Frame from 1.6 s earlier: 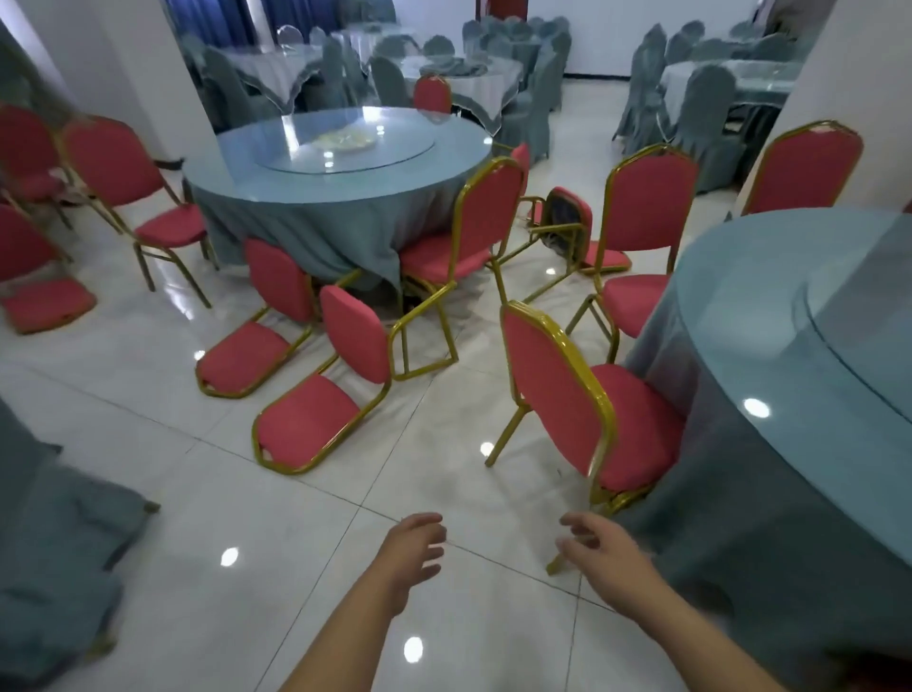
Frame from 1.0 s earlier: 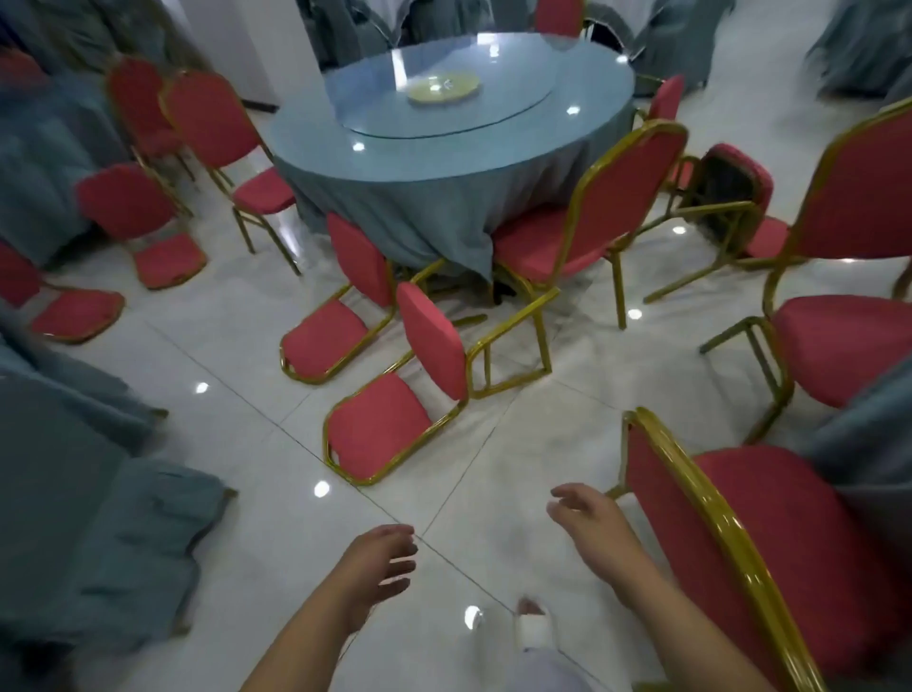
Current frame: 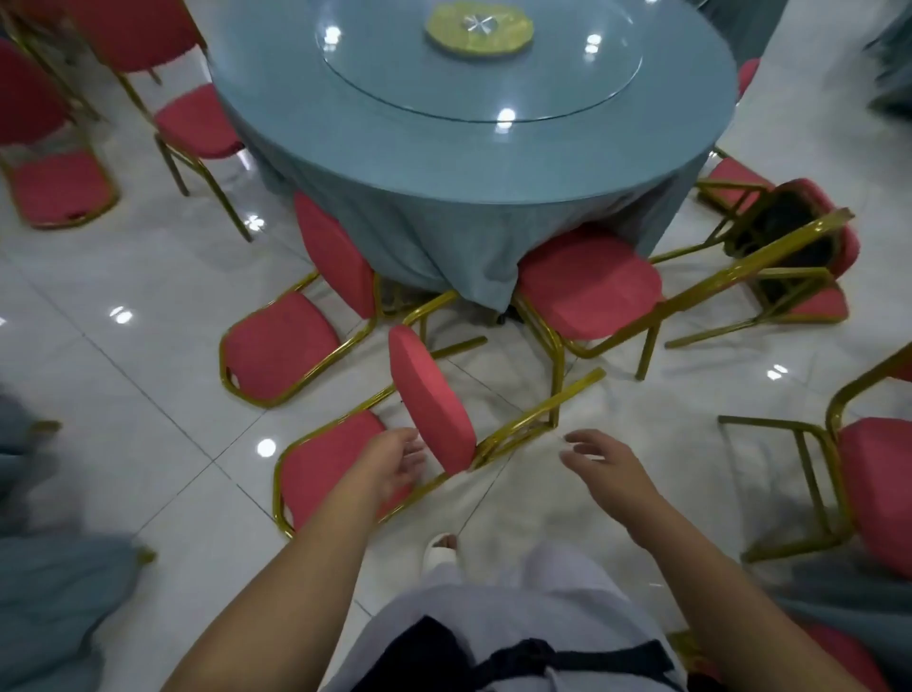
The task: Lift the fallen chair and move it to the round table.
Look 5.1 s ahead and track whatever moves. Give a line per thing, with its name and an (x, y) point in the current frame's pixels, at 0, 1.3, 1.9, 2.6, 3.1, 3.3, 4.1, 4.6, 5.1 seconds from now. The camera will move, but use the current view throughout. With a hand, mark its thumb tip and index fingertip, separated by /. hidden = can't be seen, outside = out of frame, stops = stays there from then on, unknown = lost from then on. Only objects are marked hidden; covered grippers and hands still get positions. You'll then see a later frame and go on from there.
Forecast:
red banquet chair with gold frame: (410, 428) (426, 421) (406, 428) (291, 401) (364, 393) (398, 364) stops
left hand: (417, 435)/(423, 438) (448, 447)/(476, 454) (422, 443)/(431, 441) (350, 426)/(341, 430) (449, 387)/(435, 407) (444, 364)/(420, 373) (580, 274)/(563, 268) (709, 280)/(694, 270) (890, 193)/(866, 184)
right hand: (560, 453)/(559, 441) (417, 379)/(427, 366) (387, 386)/(382, 375) (351, 335)/(338, 332) (445, 329)/(440, 314) (472, 319)/(470, 308) (633, 237)/(624, 224) (820, 276)/(823, 259) outside

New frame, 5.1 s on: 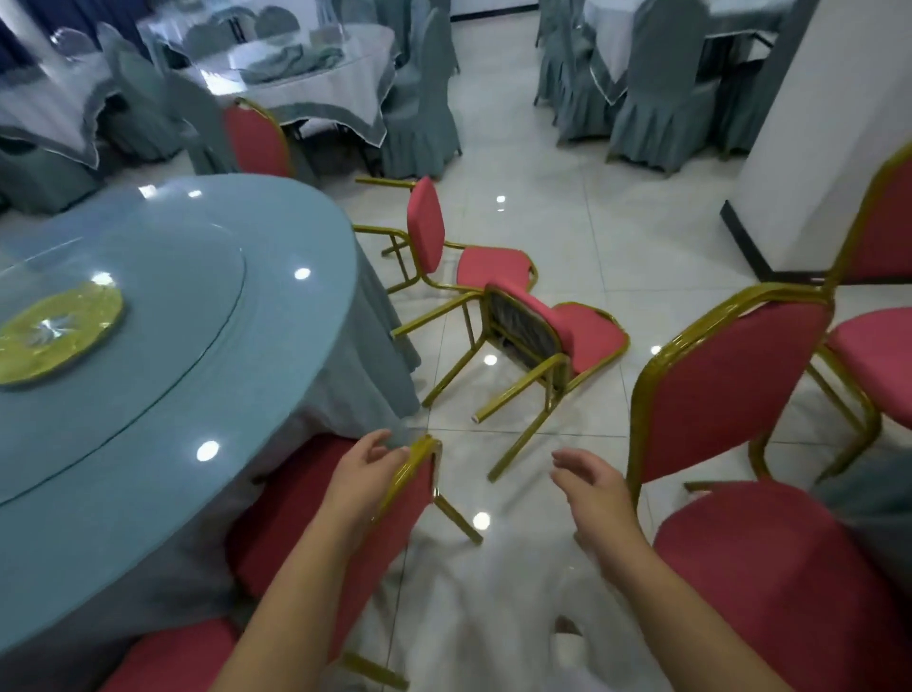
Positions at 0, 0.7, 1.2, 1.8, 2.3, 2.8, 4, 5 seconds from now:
red banquet chair with gold frame: (534, 340) (534, 340) (534, 340) (534, 340) (534, 340) (534, 340) (541, 319) (568, 281)
left hand: (409, 445)/(397, 427) (466, 377)/(452, 389) (445, 335)/(446, 338) (432, 322)/(432, 320) (447, 279)/(449, 279) (488, 261)/(489, 264) (520, 287)/(506, 285) (523, 267)/(527, 251)
right hand: (553, 468)/(548, 452) (573, 327)/(571, 319) (543, 276)/(542, 273) (511, 277)/(511, 276) (555, 273)/(555, 276) (569, 284)/(576, 297) (571, 328)/(568, 345) (588, 295)/(623, 292)

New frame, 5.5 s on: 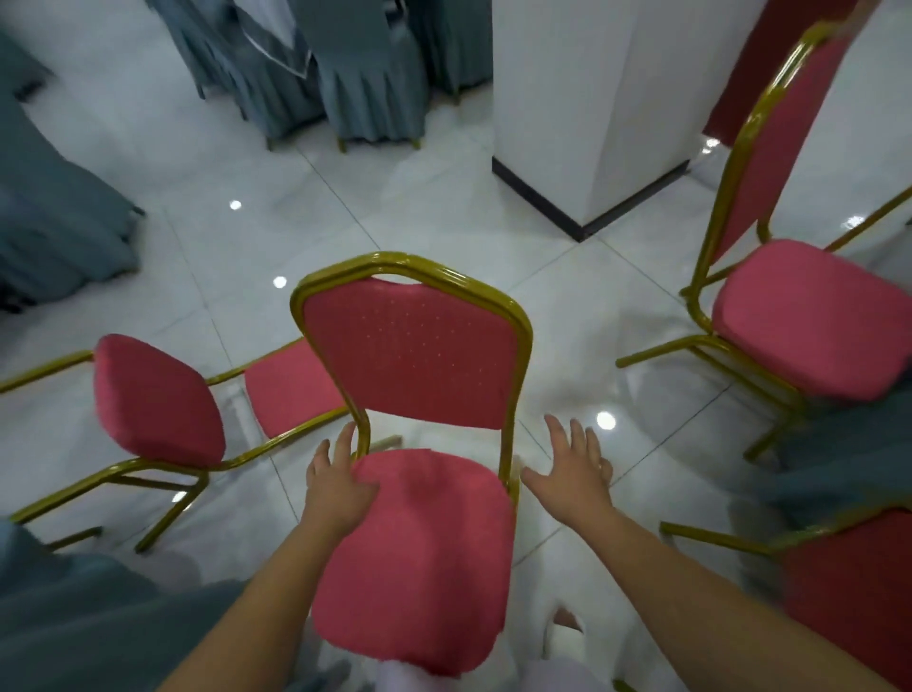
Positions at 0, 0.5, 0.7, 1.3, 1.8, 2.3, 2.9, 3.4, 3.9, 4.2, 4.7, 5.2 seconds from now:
red banquet chair with gold frame: (416, 492) (416, 492) (448, 409) (410, 361) (387, 454) (398, 497) (412, 581) (368, 613) stops
red banquet chair with gold frame: (200, 414) (200, 414) (200, 414) (200, 414) (200, 414) (200, 414) (200, 414) (200, 414) (200, 414) (200, 414) (200, 414) (298, 387)
left hand: (375, 478)/(350, 422) (455, 245)/(449, 171) (438, 257)/(419, 194) (377, 244)/(350, 234) (364, 239)/(311, 278) (463, 311)/(399, 308) (384, 272)/(337, 277) (327, 303)/(323, 313) (276, 330)/(276, 333) (287, 313)/(290, 325) (328, 358)/(331, 378) (334, 402)/(346, 407)
right hand: (520, 461)/(551, 413) (676, 343)/(691, 264) (652, 320)/(661, 247) (391, 192)/(364, 152) (303, 249)/(283, 273) (422, 300)/(380, 332) (402, 257)/(386, 268) (306, 194)/(307, 201) (261, 197)/(263, 202) (274, 212)/(276, 220) (296, 303)/(289, 302) (309, 338)/(317, 337)

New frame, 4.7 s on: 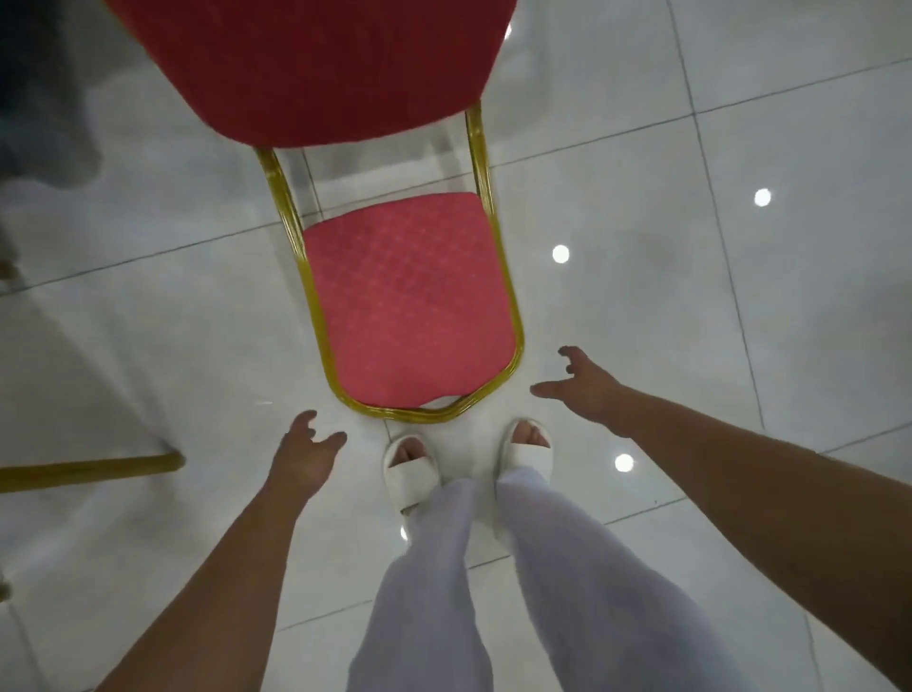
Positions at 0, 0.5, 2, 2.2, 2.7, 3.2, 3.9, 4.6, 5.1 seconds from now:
red banquet chair with gold frame: (396, 228) (411, 291) outside outside outside hidden hidden hidden hidden
left hand: (350, 434)/(320, 416) (336, 366)/(337, 377) unknown
right hand: (529, 389)/(559, 351) (495, 343)/(509, 345) unknown

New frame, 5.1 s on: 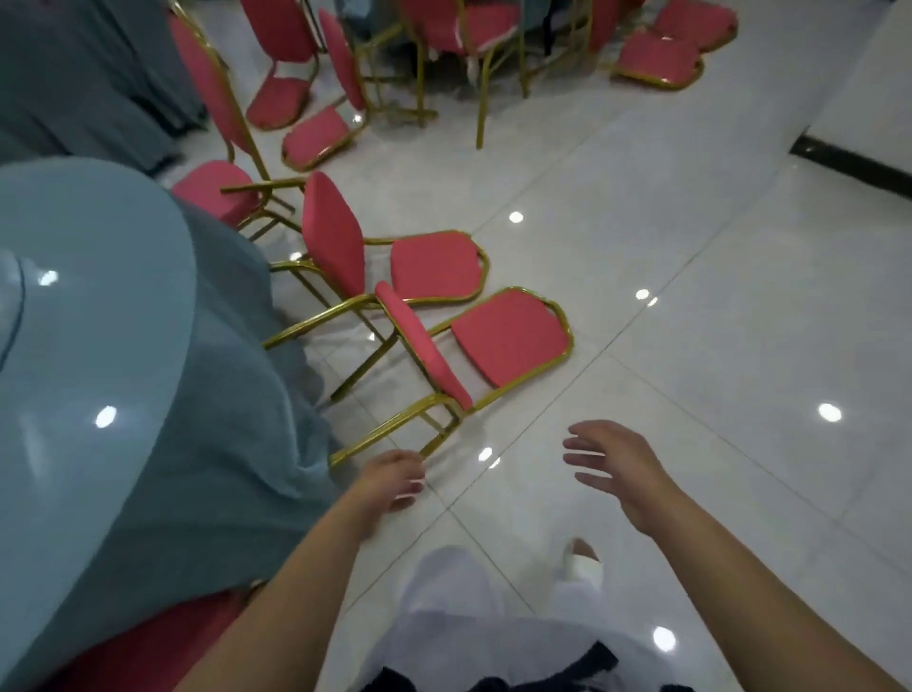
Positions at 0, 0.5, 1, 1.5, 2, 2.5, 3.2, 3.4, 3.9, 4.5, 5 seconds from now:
red banquet chair with gold frame: (449, 350) (449, 350) (435, 339) (487, 323) (496, 322) (536, 293) (559, 228) (540, 230) (467, 267) stops
left hand: (418, 466)/(421, 463) (427, 415)/(422, 413) (423, 316)/(405, 332) (477, 299)/(471, 310) (467, 277)/(454, 280) (496, 251)/(491, 255) (499, 208)/(489, 193) (482, 230)/(456, 213) (414, 317)/(405, 314) (412, 264)/(411, 255) (607, 43)/(613, 22)
right hand: (577, 429)/(568, 431) (498, 357)/(496, 364) (488, 354)/(488, 360) (502, 329)/(501, 358) (512, 332)/(507, 355) (561, 312)/(566, 339) (565, 258)/(599, 266) (545, 269)/(582, 274) (451, 322)/(461, 321) (439, 139)/(439, 132) (663, 31)/(657, 28)

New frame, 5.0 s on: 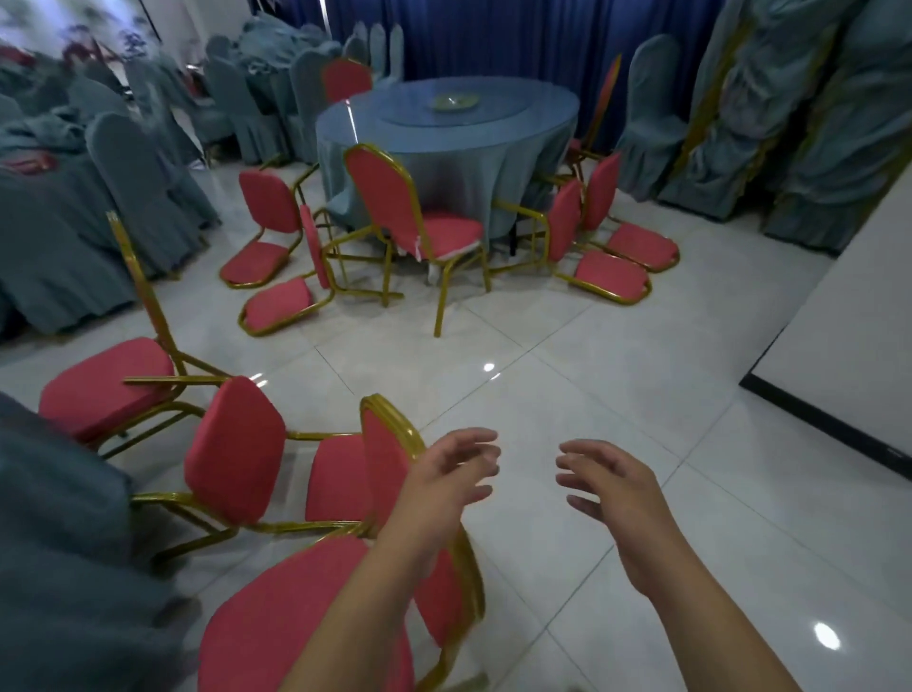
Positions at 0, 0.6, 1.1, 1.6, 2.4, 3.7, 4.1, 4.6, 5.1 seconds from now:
red banquet chair with gold frame: (264, 464) (264, 464) (264, 464) (264, 464) (264, 464) (306, 321) (300, 311) (292, 296) (295, 358)
left hand: (493, 463)/(500, 442) (540, 349)/(542, 342) (394, 289)/(394, 287) (377, 368)/(374, 372) (371, 498)/(376, 529) (393, 374)/(400, 368) (396, 365)/(399, 357) (389, 346)/(387, 338) (336, 361)/(327, 368)
right hand: (568, 454)/(560, 447) (617, 347)/(610, 345) (468, 249)/(463, 249) (370, 288)/(368, 293) (379, 425)/(380, 419) (334, 268)/(331, 280) (325, 248)/(316, 268) (299, 227)/(287, 243) (285, 272)/(283, 278)

